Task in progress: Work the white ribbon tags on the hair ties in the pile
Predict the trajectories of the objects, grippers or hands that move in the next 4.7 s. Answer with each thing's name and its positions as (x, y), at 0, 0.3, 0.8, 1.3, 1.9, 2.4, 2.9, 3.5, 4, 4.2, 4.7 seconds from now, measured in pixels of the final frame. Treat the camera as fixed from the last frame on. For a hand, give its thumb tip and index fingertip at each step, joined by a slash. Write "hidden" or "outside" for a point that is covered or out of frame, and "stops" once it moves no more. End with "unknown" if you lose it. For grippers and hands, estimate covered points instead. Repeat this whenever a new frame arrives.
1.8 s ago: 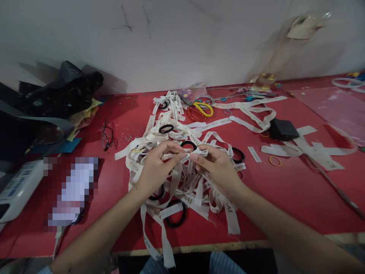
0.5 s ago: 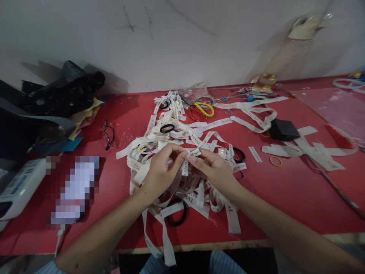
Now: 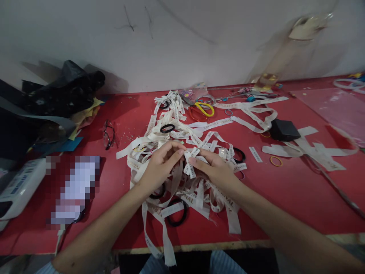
black hair tie with white ribbon: (190, 161) (191, 162) (190, 164) (191, 164) (187, 158) (188, 159) (190, 160) (188, 160) (188, 155) (187, 156) (187, 151)
left hand: (184, 151)/(186, 153) (181, 159)/(192, 156) (178, 164)/(188, 163) (177, 162)/(186, 161) (175, 157)/(180, 155) (178, 159)/(184, 156) (183, 159)/(191, 154) (183, 158)/(188, 154) (181, 155)/(186, 155) (181, 156)/(187, 155) (181, 155)/(185, 152)
right hand: (188, 159)/(194, 164) (188, 159)/(192, 163) (188, 160)/(190, 166) (189, 157)/(183, 160) (182, 149)/(182, 155) (183, 149)/(186, 158) (186, 150)/(189, 160) (186, 150)/(189, 160) (186, 151)/(188, 159) (185, 151)/(187, 158) (187, 147)/(190, 154)

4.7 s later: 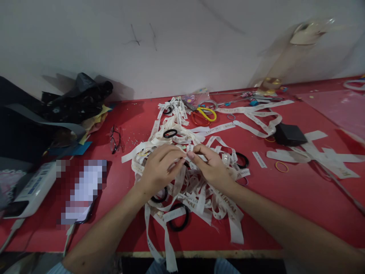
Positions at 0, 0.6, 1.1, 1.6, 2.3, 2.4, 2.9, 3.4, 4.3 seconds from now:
right hand: (188, 153)/(191, 159) (187, 153)/(188, 161) (187, 155)/(187, 158) (189, 152)/(186, 146) (189, 155)/(191, 144) (188, 156)/(190, 144) (186, 156)/(187, 146) stops

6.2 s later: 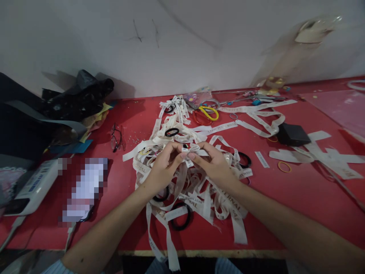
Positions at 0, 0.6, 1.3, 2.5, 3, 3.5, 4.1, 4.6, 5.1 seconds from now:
black hair tie with white ribbon: (189, 154) (187, 153) (188, 155) (185, 114) (180, 107) (175, 101) stops
black hair tie with white ribbon: (172, 132) (172, 132) (172, 132) (172, 132) (172, 132) (179, 136) (186, 161) (182, 157) (183, 156)
left hand: (185, 152)/(182, 154) (185, 151)/(181, 152) (187, 154)/(183, 155) (198, 173)/(198, 174) (202, 187)/(204, 188) (197, 176)/(199, 176) (190, 159)/(179, 168) (181, 157)/(181, 155) (186, 152)/(184, 159)
right hand: (190, 152)/(192, 153) (192, 154)/(192, 163) (192, 157)/(192, 162) (187, 117)/(187, 123) unknown

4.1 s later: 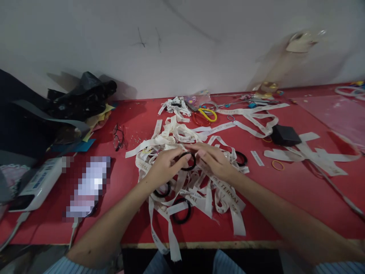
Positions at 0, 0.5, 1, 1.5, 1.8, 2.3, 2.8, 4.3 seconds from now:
black hair tie with white ribbon: (187, 158) (183, 156) (184, 154) (186, 154) (184, 161) (187, 169) (170, 165) (178, 161)
left hand: (191, 157)/(181, 165) (182, 156)/(182, 154) (187, 150)/(185, 157) (179, 145)/(174, 144) (193, 161)/(194, 163) (201, 173)/(203, 185) (166, 141)/(177, 156) (182, 156)/(185, 138)
right hand: (196, 152)/(184, 149) (193, 152)/(189, 151) (190, 158)/(187, 159) (207, 145)/(196, 142) (202, 172)/(182, 166) (192, 164)/(185, 160) (183, 174)/(185, 170) (185, 178)/(192, 184)

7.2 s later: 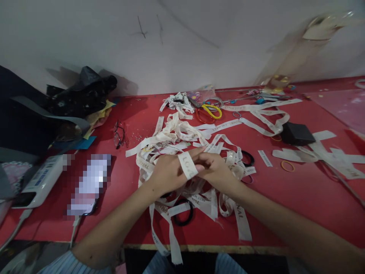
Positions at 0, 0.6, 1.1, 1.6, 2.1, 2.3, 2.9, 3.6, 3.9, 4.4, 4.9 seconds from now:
black hair tie with white ribbon: (188, 165) (188, 168) (188, 168) (189, 171) (190, 174) (193, 178) (197, 175) (188, 158) (187, 156) stops
left hand: (199, 165)/(200, 152) (191, 171)/(201, 148) (188, 174)/(199, 154) (190, 176)/(193, 162) (195, 176)/(207, 159) (198, 182)/(214, 165) (203, 183)/(218, 164) (190, 159)/(201, 140) (189, 163)/(196, 142) (189, 161)/(189, 156) (191, 166)/(186, 162)
right hand: (185, 171)/(190, 168) (191, 164)/(191, 169) (184, 182)/(186, 177) (186, 182)/(187, 176) (194, 189)/(184, 172) (195, 192)/(190, 175) (196, 186)/(199, 183) (190, 159)/(191, 158) (184, 171)/(191, 163) (194, 158)/(197, 162) (185, 171)/(184, 169)

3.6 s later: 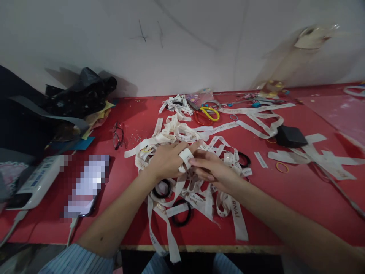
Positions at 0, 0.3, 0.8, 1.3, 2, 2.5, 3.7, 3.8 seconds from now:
black hair tie with white ribbon: (186, 159) (186, 157) (188, 158) (187, 156) (191, 153) (187, 156) (190, 163) (195, 170)
left hand: (188, 160)/(199, 142) (188, 165)/(194, 144) (187, 162)/(187, 157) (189, 167)/(185, 163) (182, 159)/(187, 157) (185, 157)/(188, 158) (194, 169)/(191, 172) (190, 168)/(190, 172)
right hand: (188, 160)/(189, 159) (182, 172)/(189, 164) (192, 159)/(195, 163) (183, 172)/(182, 170) (198, 152)/(195, 149) (196, 159)/(190, 162) (204, 168)/(212, 151) (205, 174)/(211, 154)

